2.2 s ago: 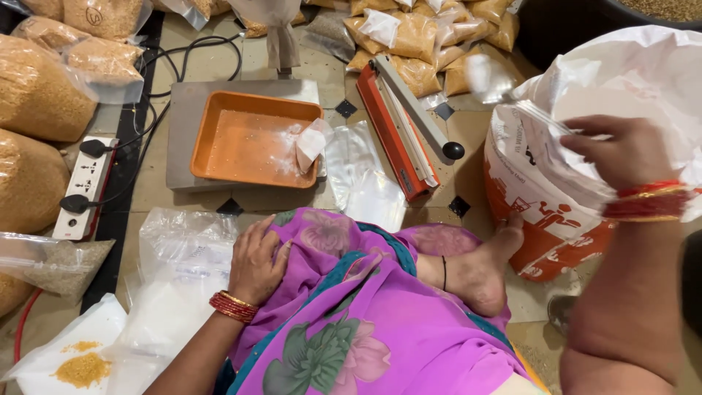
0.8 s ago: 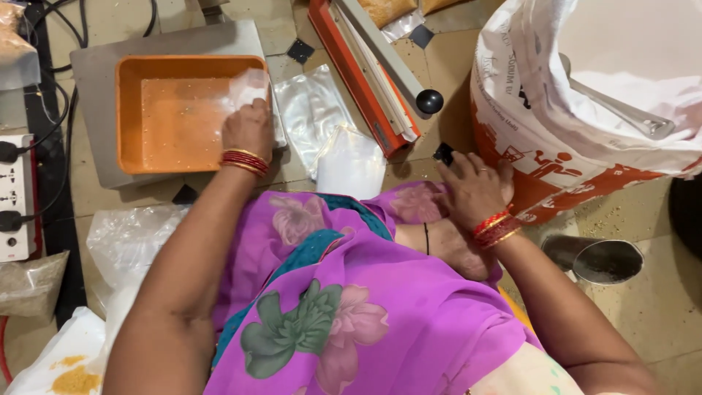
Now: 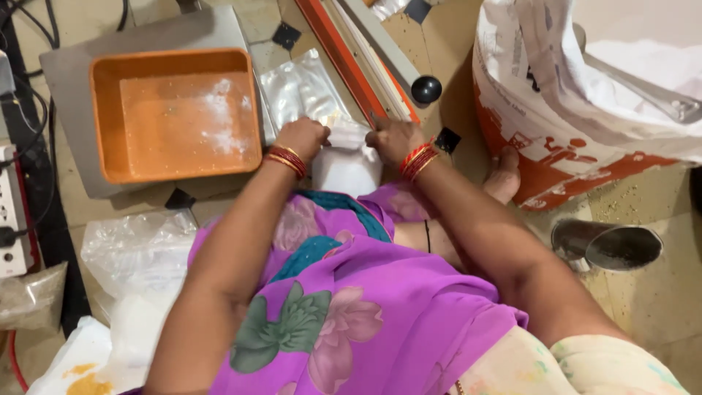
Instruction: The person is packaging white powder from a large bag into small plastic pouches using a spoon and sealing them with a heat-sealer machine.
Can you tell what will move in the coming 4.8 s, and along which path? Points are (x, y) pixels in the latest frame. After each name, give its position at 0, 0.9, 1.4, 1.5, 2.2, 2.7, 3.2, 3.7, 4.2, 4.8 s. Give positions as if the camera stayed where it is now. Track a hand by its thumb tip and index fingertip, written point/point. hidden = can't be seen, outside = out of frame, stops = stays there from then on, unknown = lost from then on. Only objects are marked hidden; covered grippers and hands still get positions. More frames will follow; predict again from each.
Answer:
small pouch of white powder: (347, 136) (342, 127) (339, 137) (341, 138) (332, 152) (328, 136) (326, 129) (322, 121) stops
orange and grey heat sealer: (364, 57) (364, 57) (364, 57) (364, 57) (364, 57) (364, 57) (364, 57) (337, 46) (356, 42) (344, 51)
left hand: (324, 137)/(322, 138) (325, 135)/(324, 137) (319, 140)/(318, 141) (318, 141)/(317, 141) (306, 134)/(309, 131) (303, 128)/(281, 136) (307, 116)/(314, 125) (317, 109)/(304, 112) (322, 109)/(308, 110) (313, 103)/(308, 107)
right hand: (373, 139)/(372, 139) (356, 130)/(359, 121) (367, 143)/(364, 144) (367, 145)/(364, 143) (336, 145)/(339, 137) (344, 129)/(343, 129) (345, 120)/(350, 116) (360, 110)/(366, 101) (369, 107)/(374, 90) (365, 108)/(369, 110)

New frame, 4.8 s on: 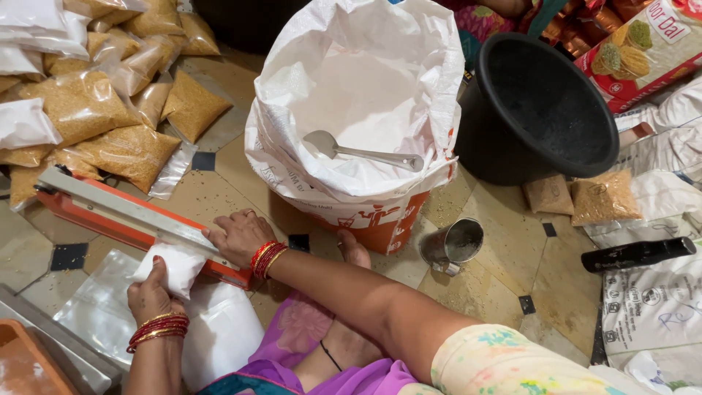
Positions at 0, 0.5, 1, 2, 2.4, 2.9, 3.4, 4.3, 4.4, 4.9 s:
small pouch of white powder: (173, 266) (176, 258) (179, 259) (176, 266) (176, 264) (171, 262) (165, 267) (195, 258) (194, 258) (183, 268)
orange and grey heat sealer: (140, 219) (144, 221) (147, 219) (157, 215) stops
left hand: (157, 257)/(156, 260) (147, 253)/(157, 253) (154, 254)/(162, 255) (158, 262)/(163, 259) (166, 262)/(166, 261) (158, 263)/(156, 261) (147, 271)/(136, 272) (196, 274)/(188, 271) (195, 275)/(191, 272) (192, 285)/(194, 279)
right hand: (205, 237)/(214, 232) (209, 228)/(219, 224) (210, 226)/(218, 227) (219, 214)/(213, 214) (190, 270)/(190, 248) (186, 277)/(185, 243) (186, 281)/(191, 262) (206, 274)/(206, 258) (205, 278)/(204, 263) (201, 288)/(187, 263)

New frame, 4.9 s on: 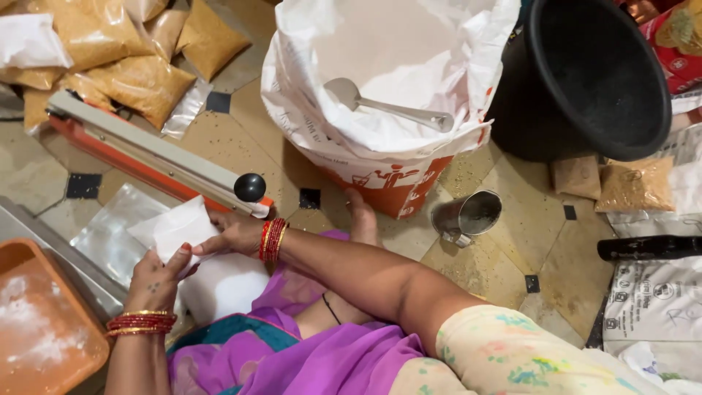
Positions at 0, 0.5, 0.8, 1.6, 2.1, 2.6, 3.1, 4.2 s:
small pouch of white powder: (179, 228) (182, 232) (181, 232) (184, 234) (188, 229) (185, 226) (249, 264) hidden
left hand: (188, 246)/(189, 240) (188, 246)/(184, 244) (185, 247)/(182, 242) (181, 237)/(177, 236) (187, 241)/(187, 243) (190, 238)/(187, 241) (144, 220)/(128, 221) (62, 226)/(74, 225)
right hand: (196, 250)/(183, 223) (191, 246)/(185, 237) (191, 245)/(183, 234) (195, 243)/(188, 231) (195, 242)/(193, 230) (199, 236)/(196, 233) (233, 257)/(250, 249) (248, 267)/(225, 236)

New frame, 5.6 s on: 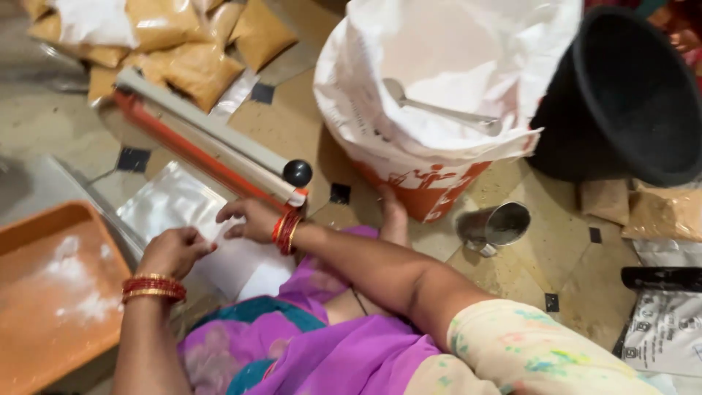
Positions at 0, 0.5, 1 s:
right hand: (226, 237)/(219, 221) (231, 233)/(227, 230) (220, 223)/(221, 221)

